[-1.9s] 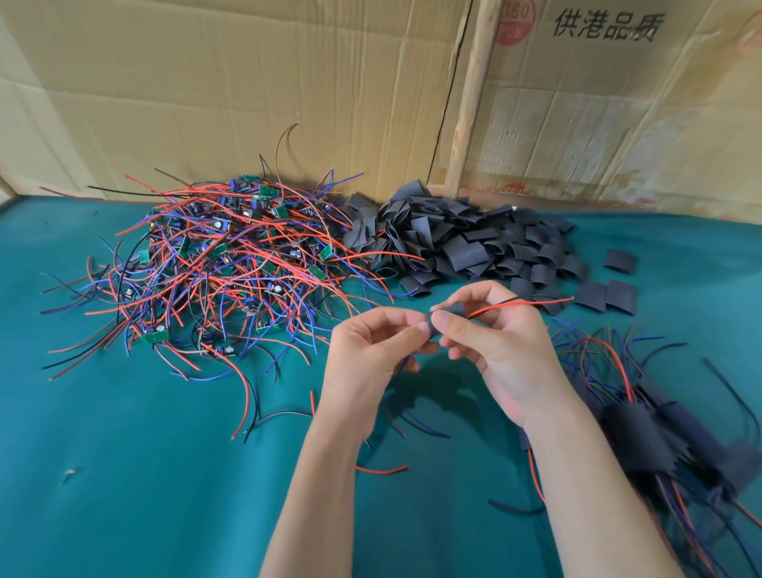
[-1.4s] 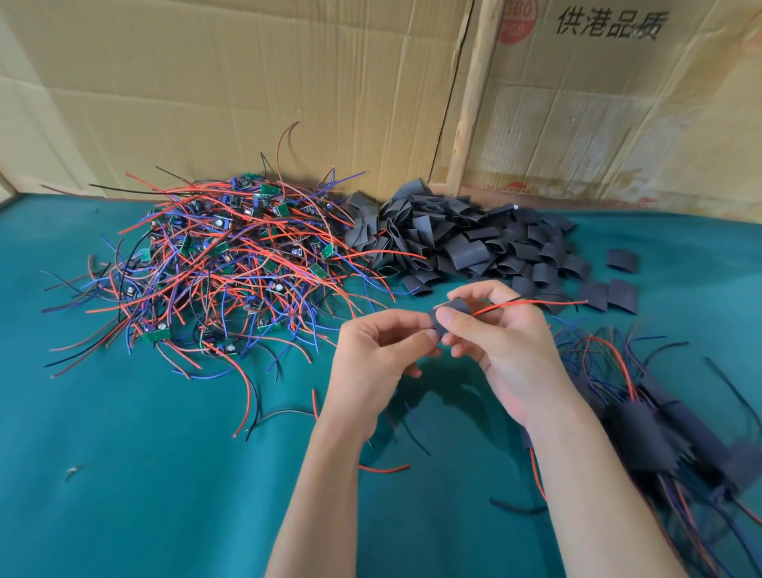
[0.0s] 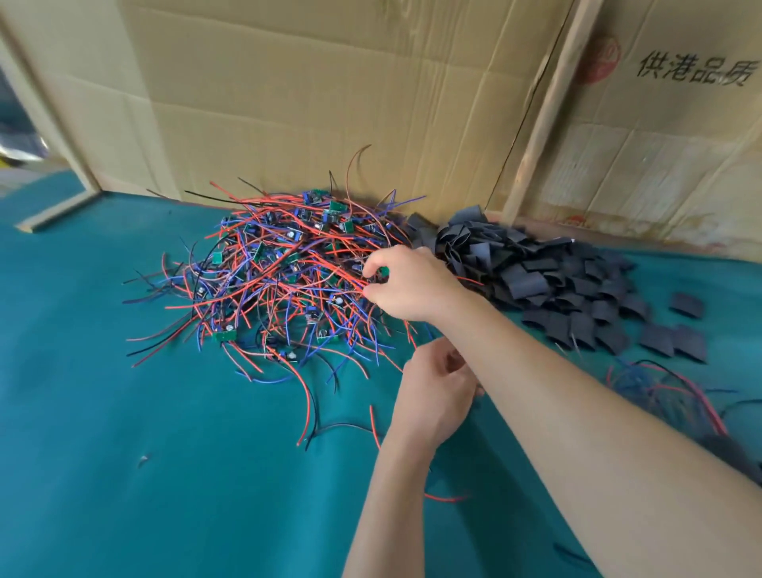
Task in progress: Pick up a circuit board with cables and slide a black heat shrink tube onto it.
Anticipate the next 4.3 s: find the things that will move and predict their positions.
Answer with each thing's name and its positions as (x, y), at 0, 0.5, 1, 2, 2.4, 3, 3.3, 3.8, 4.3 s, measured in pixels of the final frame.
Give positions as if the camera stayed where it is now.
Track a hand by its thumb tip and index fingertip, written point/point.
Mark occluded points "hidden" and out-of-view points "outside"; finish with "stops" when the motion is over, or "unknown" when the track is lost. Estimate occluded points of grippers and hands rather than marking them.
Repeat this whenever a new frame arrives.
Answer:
circuit board with cables: (380, 274) (408, 284) (479, 238) (438, 298) (414, 317) (424, 328) (447, 345) (455, 365) (452, 372)
black heat shrink tube: hidden hidden hidden hidden hidden (516, 284) (529, 315) (495, 407) (489, 401)
left hand: (477, 374)/(485, 375) (472, 378)/(486, 372) (450, 348)/(469, 342) (396, 302)/(324, 298) (402, 303)/(415, 312) (427, 313)/(439, 305) (455, 338)/(458, 327) (470, 346)/(481, 343) (468, 354)/(472, 337)
right hand: (370, 288)/(361, 275) (403, 293)/(406, 286) (484, 248)/(478, 224) (440, 296)/(434, 289) (449, 292)/(435, 285) (527, 297)/(518, 289) (525, 332)/(536, 329) (471, 414)/(492, 412) (466, 404)/(482, 385)

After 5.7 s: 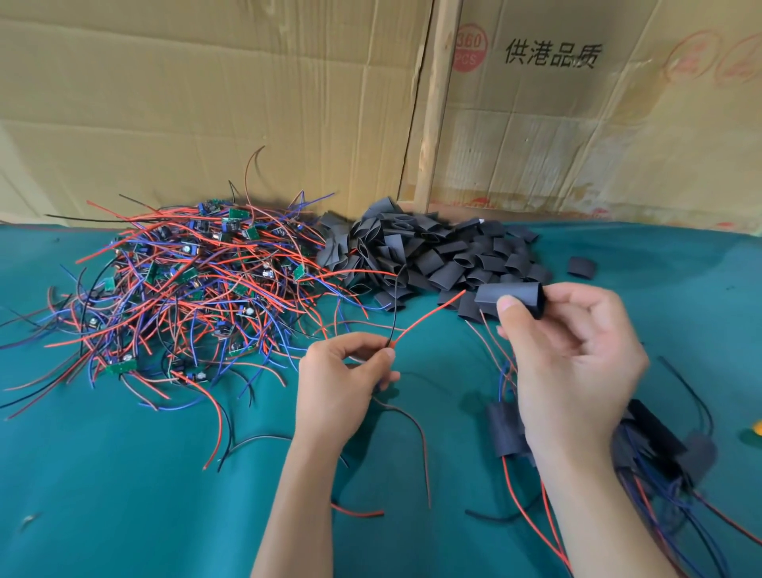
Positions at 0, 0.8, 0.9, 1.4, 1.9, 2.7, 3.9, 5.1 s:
circuit board with cables: (376, 369) (378, 371) (378, 371) (392, 384) (391, 379) (388, 388) (420, 384) (425, 365)
black heat shrink tube: (510, 299) (502, 304) (498, 305) (486, 311) (508, 303) (473, 336) (440, 344) (436, 346)
left hand: (386, 354)/(392, 355) (386, 356)/(392, 354) (387, 356)/(392, 355) (396, 373)/(435, 333) (399, 370)/(433, 345) (391, 376)/(428, 360) (421, 357)/(429, 339) (428, 358)/(416, 359)
right hand: (514, 298)/(548, 294) (505, 302)/(539, 297) (498, 302)/(531, 298) (490, 314)/(509, 310) (512, 307)/(528, 310) (479, 344)/(489, 324) (439, 340)/(438, 334) (434, 347)/(430, 326)

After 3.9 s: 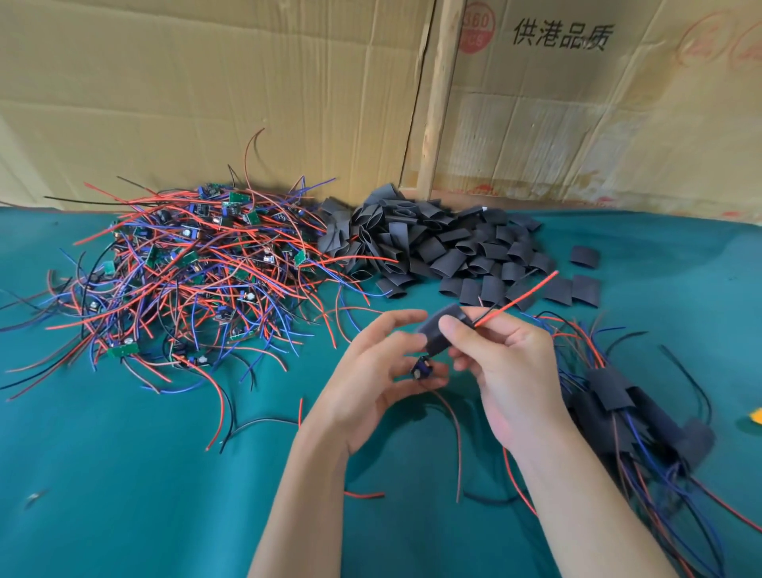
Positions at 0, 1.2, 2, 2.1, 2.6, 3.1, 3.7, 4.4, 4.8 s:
circuit board with cables: (423, 368) (427, 350) (550, 394) stops
black heat shrink tube: (443, 329) (440, 330) (555, 385) stops
circuit board with cables: (299, 256) (299, 256) (299, 256) (299, 256) (298, 255) (374, 233) (358, 291) (348, 294) (361, 307)
left hand: (424, 342)/(432, 324) (431, 343)/(419, 344) (362, 336)/(372, 327) (355, 336)/(366, 326) (352, 337)/(364, 328) (342, 310)/(350, 306) (371, 315)/(361, 282) (340, 295)/(355, 298) (349, 307)/(364, 301)
right hand: (442, 325)/(441, 319) (437, 332)/(433, 311) (431, 307)/(417, 295) (380, 291)/(362, 287) (288, 259)/(302, 247) (363, 235)/(371, 237) (353, 296)/(366, 297) (402, 219)/(395, 228) (398, 250)/(394, 249)

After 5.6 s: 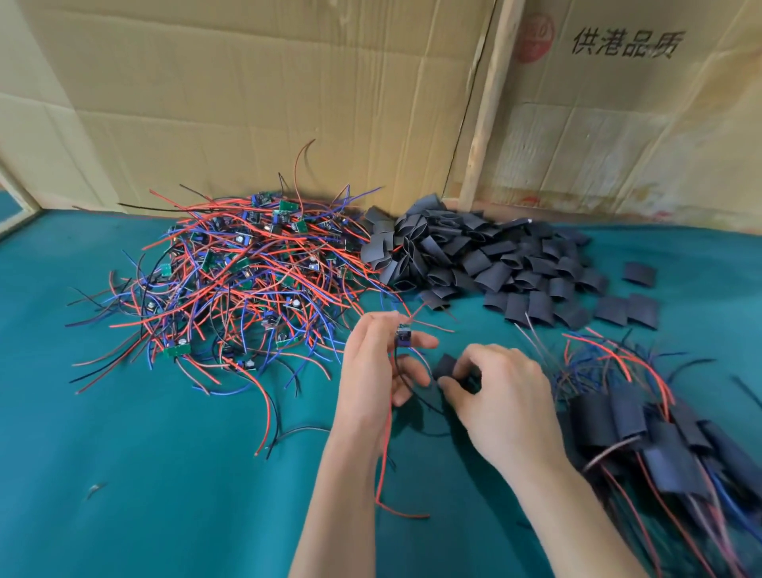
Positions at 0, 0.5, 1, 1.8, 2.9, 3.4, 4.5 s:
circuit board with cables: (402, 337) (417, 366) (420, 385) hidden (435, 394) (436, 394) (442, 384)
black heat shrink tube: (450, 368) (454, 374) (469, 352) (507, 303) (525, 300) (501, 308) (450, 351)
left hand: (396, 313)/(403, 328) (410, 324)/(433, 331) (408, 334)/(433, 345) (449, 355)/(462, 366) (446, 340)/(459, 338) (454, 342)/(466, 339) (442, 348)/(461, 351)
right hand: (441, 379)/(461, 381) (426, 375)/(450, 374) (460, 362)/(463, 342) (509, 306)/(505, 291) (532, 293)/(539, 299) (504, 302)/(505, 303) (486, 318)/(470, 311)

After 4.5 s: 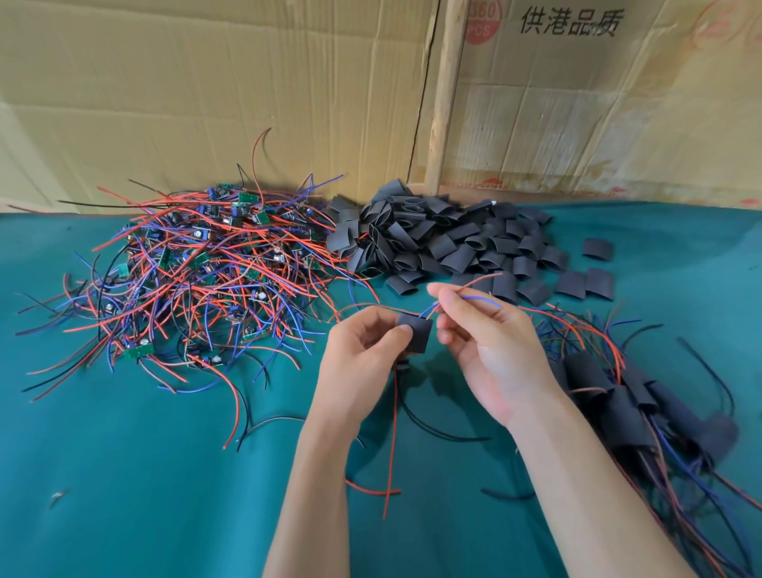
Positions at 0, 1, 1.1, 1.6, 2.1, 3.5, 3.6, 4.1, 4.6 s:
circuit board with cables: (400, 364) (396, 341) (396, 341) (400, 334) (402, 336) (402, 328) (403, 327) (400, 333) (402, 333)
black heat shrink tube: (413, 333) (383, 316) (384, 316) (384, 316) (394, 313) (383, 317) (383, 314) (390, 324) (393, 324)
left hand: (406, 330)/(422, 332) (385, 323)/(388, 303) (386, 325)/(389, 304) (383, 326)/(385, 304) (391, 315)/(392, 298) (394, 317)/(381, 308) (398, 317)/(388, 310) (409, 329)/(409, 318) (405, 327)/(388, 322)
right hand: (443, 298)/(429, 292) (391, 353)/(399, 327) (392, 352)/(398, 328) (395, 345)/(410, 330) (405, 337)/(416, 325) (405, 346)/(415, 334) (404, 344)/(416, 333) (401, 347)/(413, 325) (405, 346)/(406, 326)

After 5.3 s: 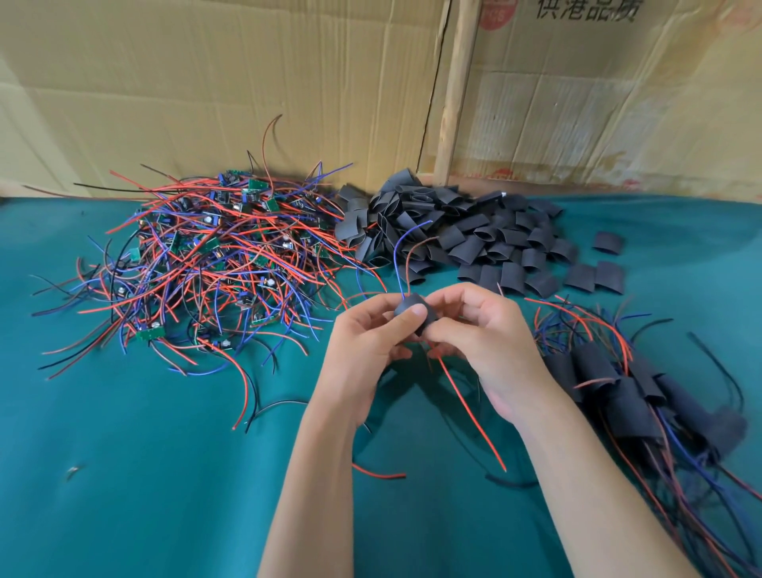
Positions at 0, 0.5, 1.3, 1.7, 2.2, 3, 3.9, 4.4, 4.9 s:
circuit board with cables: (419, 319) (610, 242) hidden hidden hidden hidden hidden hidden (619, 366)
black heat shrink tube: (414, 312) (600, 237) hidden hidden hidden hidden hidden hidden (616, 361)
circuit board with cables: hidden hidden hidden hidden (304, 244) (396, 297) (393, 328) (390, 347) (391, 353)
black heat shrink tube: hidden hidden hidden hidden hidden hidden (435, 252) (447, 252) (433, 336)
left hand: (421, 310)/(428, 307) (383, 297)/(401, 297) (383, 316)/(395, 310) unknown
right hand: (426, 332)/(422, 314) (615, 288)/(600, 217) (317, 273)/(300, 283) (274, 285)/(265, 276) (291, 260)/(295, 247) (428, 276)/(410, 264) (430, 256)/(435, 244) (447, 259)/(440, 254) (406, 355)/(412, 319)

